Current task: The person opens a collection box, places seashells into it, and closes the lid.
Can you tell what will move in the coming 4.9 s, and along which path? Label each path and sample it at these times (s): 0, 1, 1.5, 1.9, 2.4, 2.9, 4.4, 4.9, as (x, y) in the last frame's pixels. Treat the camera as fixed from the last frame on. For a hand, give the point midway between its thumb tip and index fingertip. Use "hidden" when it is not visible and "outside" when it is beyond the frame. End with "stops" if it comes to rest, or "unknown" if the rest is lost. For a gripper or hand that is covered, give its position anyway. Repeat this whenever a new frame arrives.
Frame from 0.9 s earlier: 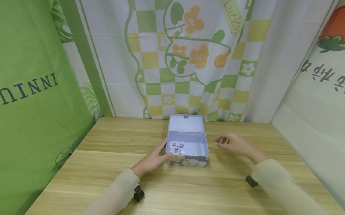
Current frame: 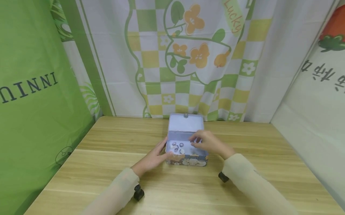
small white seashell: (192, 143) (193, 143) (193, 151) stops
left hand: (173, 143) (174, 143) (172, 137) (167, 126) (172, 126) (173, 126) (172, 117) (172, 115)
right hand: (194, 143) (194, 142) (202, 133) (208, 128) (207, 128) (207, 128) stops

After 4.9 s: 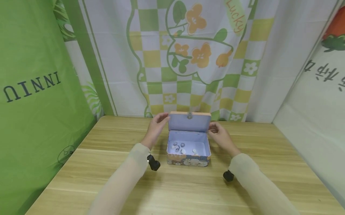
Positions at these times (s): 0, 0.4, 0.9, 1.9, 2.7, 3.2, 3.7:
left hand: (173, 115) (173, 118) (172, 123) (174, 134) (175, 147) (174, 152) (175, 153)
right hand: (211, 128) (212, 131) (201, 134) (193, 145) (192, 160) (192, 166) (190, 166)

